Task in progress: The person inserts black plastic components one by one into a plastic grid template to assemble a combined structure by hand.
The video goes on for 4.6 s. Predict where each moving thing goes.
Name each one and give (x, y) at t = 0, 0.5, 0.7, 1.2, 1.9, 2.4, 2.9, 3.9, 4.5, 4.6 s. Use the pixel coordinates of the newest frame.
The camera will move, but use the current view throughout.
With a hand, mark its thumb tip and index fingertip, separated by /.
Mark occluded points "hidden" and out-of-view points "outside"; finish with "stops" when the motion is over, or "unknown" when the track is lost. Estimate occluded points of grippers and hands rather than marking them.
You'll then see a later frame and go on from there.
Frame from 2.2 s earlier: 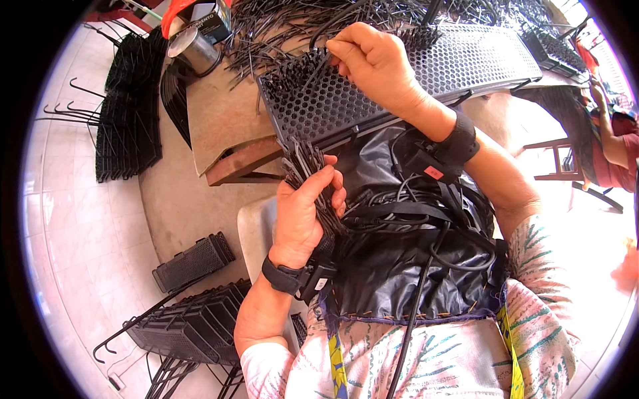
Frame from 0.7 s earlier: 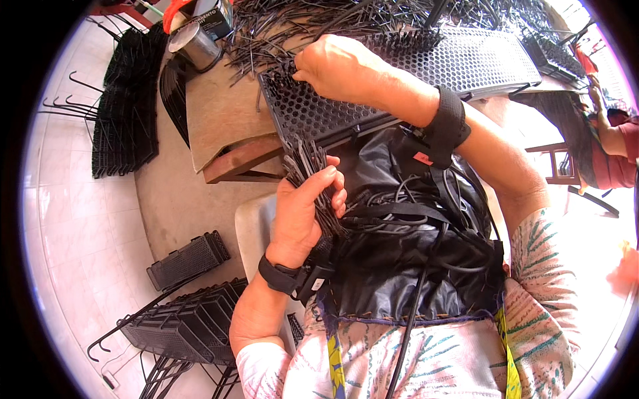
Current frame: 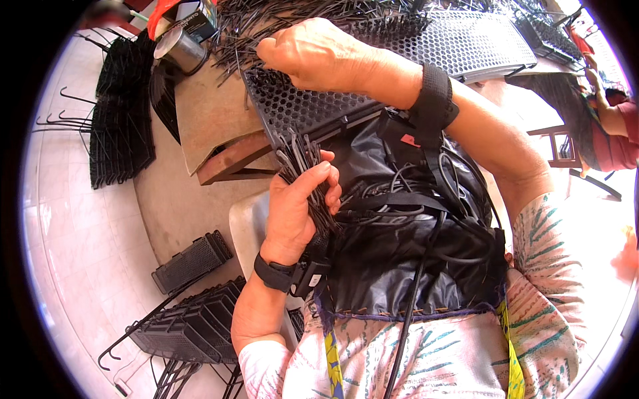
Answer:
bundle of thin black plastic strips: (309, 181) (310, 178) (309, 179) (311, 178) (314, 173) (327, 175) (302, 176) (308, 173) (305, 179) (304, 179)
thin black plastic strip: hidden hidden hidden hidden hidden hidden hidden (305, 142) (306, 121) (306, 123)
left hand: (326, 163)/(329, 156) (326, 163)/(330, 154) (327, 165)/(329, 156) (330, 164)/(334, 156) (334, 164)/(338, 158) (355, 174)/(358, 167) (318, 156)/(321, 149) (326, 159)/(331, 146) (310, 148)/(318, 140) (311, 148)/(319, 141)
right hand: (288, 64)/(279, 57) (284, 76)/(289, 69) (287, 90)/(292, 83) (318, 129)/(319, 131) (267, 75)/(264, 64) (280, 135)/(275, 130) (281, 55)/(282, 50) (296, 117)/(302, 116) (298, 92)/(307, 89) (298, 94)/(307, 91)

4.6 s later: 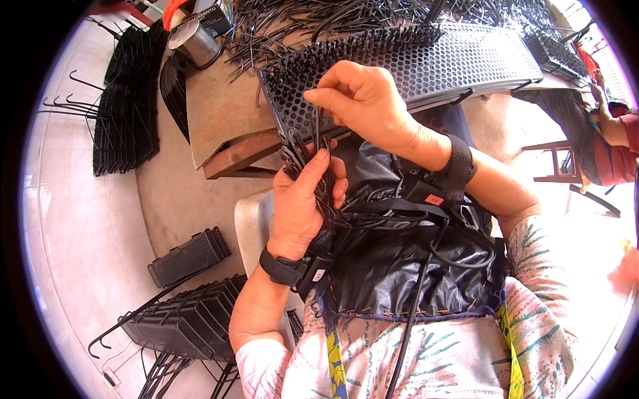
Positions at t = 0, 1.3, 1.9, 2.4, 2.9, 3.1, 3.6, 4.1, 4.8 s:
bundle of thin black plastic strips: (313, 180) (316, 176) (320, 179) (316, 179) (313, 178) (316, 177) (317, 176) (326, 173) (326, 177)
thin black plastic strip: hidden (311, 137) (323, 86) (341, 132) hidden hidden hidden hidden hidden
left hand: (321, 149)/(329, 143) (328, 151)/(341, 150) (331, 152)/(341, 150) (331, 155)/(337, 154) (330, 154)/(330, 158) (333, 153)/(332, 157) (335, 154)/(337, 156) (344, 158)/(347, 155) (345, 160)/(348, 157)
right hand: (312, 95)/(321, 93) (296, 94)/(297, 86) (325, 51)/(328, 48) (332, 93)/(333, 91) (307, 61)/(309, 53) (306, 79)/(308, 72) (331, 110)/(338, 102) (341, 32)/(342, 24) (325, 82)/(323, 75)

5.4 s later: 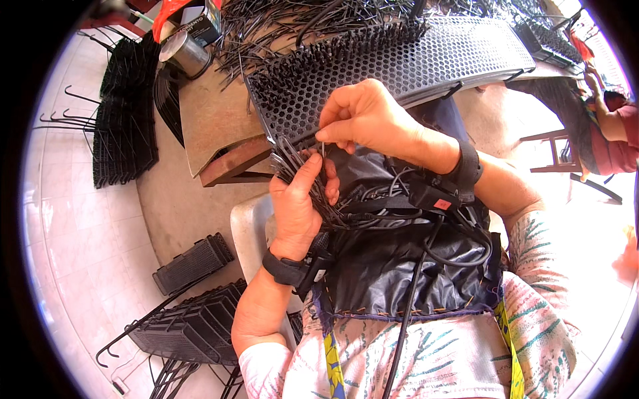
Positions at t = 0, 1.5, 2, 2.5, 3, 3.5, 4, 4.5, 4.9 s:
bundle of thin black plastic strips: (305, 180) (311, 181) (307, 182) (304, 180) (307, 180) (309, 181) (313, 179) stops
left hand: (316, 154)/(317, 154) (324, 159)/(328, 159) (318, 161)/(324, 160) (316, 160)/(321, 160) (319, 160)/(322, 158) (322, 157)/(328, 157) (327, 156)/(335, 157) (334, 160)/(342, 161) (328, 158)/(343, 157)
right hand: (322, 134)/(325, 132) (297, 62)/(301, 56) (291, 76)/(295, 69) (299, 64)/(301, 58) (293, 86)/(281, 77) (326, 146)/(324, 136) (317, 54)/(311, 45) (309, 131)/(300, 119) (325, 114)/(322, 107)

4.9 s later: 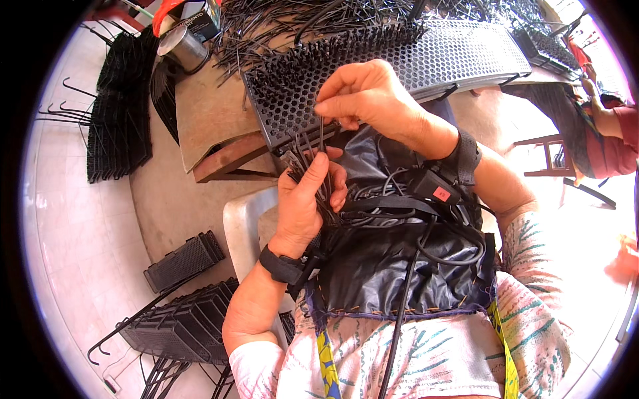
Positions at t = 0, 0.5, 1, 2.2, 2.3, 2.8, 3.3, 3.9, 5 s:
bundle of thin black plastic strips: (310, 178) (314, 179) (325, 178) (304, 176) (300, 175) (283, 165) (260, 167) (238, 169) (259, 185)
thin black plastic strip: hidden hidden hidden hidden hidden hidden hidden (301, 183) (299, 112)
left hand: (324, 155)/(339, 155) (330, 158)/(340, 155) (356, 180)/(349, 158) (327, 161)/(325, 160) (321, 158)/(318, 157) (298, 140)/(303, 141) (258, 133)/(269, 138) (224, 135)/(237, 141) (261, 162)/(269, 149)
right hand: (322, 111)/(319, 104) (323, 35)/(328, 28) (312, 101)/(309, 96) (331, 37)/(334, 31) (324, 41)/(325, 34) (303, 56)/(310, 49) (322, 187)/(312, 174) (324, 178)/(315, 169) (310, 79)/(307, 71)

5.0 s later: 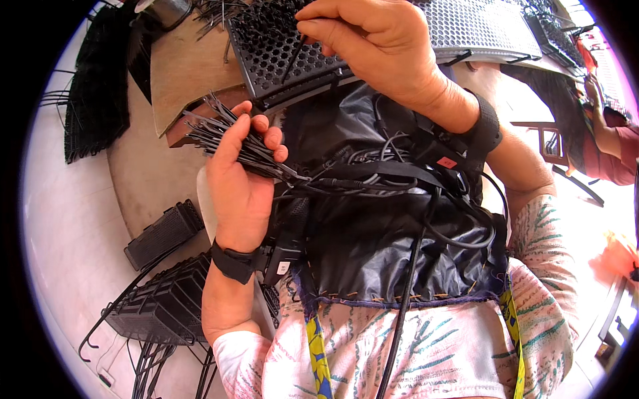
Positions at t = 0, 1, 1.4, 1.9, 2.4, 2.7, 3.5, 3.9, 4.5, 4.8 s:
bundle of thin black plastic strips: (240, 147) (253, 146) (250, 145) (237, 140) (235, 139) (233, 133) (233, 139) (236, 139) (238, 141) (257, 140)
thin black plastic strip: (294, 59) (267, 34) hidden hidden hidden hidden hidden hidden hidden hidden
left hand: (242, 120)/(252, 105) (269, 128)/(272, 119) (266, 126)/(264, 118) (246, 119)/(247, 116) (240, 118)/(241, 112) (241, 113)/(245, 115) (240, 125)/(250, 130) (244, 124)/(251, 130) (251, 118)/(251, 112) (266, 118)/(269, 111)
right hand: (311, 22)/(308, 12) (278, 18)/(274, 4) (266, 52)/(248, 46) (225, 71)/(229, 62) (358, 166)/(356, 157) (347, 162)/(349, 155) (312, 164)/(312, 157) (308, 161)/(308, 156) (351, 154)/(347, 146) (362, 110)/(350, 99)

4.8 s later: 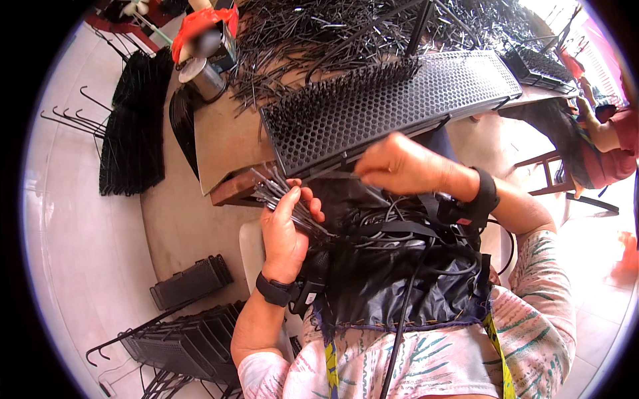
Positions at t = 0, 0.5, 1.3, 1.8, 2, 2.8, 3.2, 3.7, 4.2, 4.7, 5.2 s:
bundle of thin black plastic strips: (288, 202) (301, 203) (308, 197) (304, 192) (303, 199) (302, 198) (297, 200) (301, 201) stops
thin black plastic strip: (334, 176) (326, 115) hidden hidden hidden hidden hidden hidden hidden hidden hidden
left hand: (295, 186)/(296, 179) (315, 191)/(317, 187) (325, 197)/(328, 191) (317, 188)/(325, 189) (315, 188)/(318, 188) (314, 188)/(318, 188) (318, 192)/(322, 190) (328, 193)/(328, 192) (315, 194)/(316, 191) stops
right hand: (368, 178)/(358, 170) (330, 105)/(322, 105) (303, 136)/(297, 131) (302, 139)/(295, 132) (299, 137)/(293, 131) (303, 145)/(297, 138) (306, 176)/(309, 173) (322, 151)/(319, 145) (310, 125)/(301, 117) (297, 137)/(293, 128) (373, 289)/(353, 260)

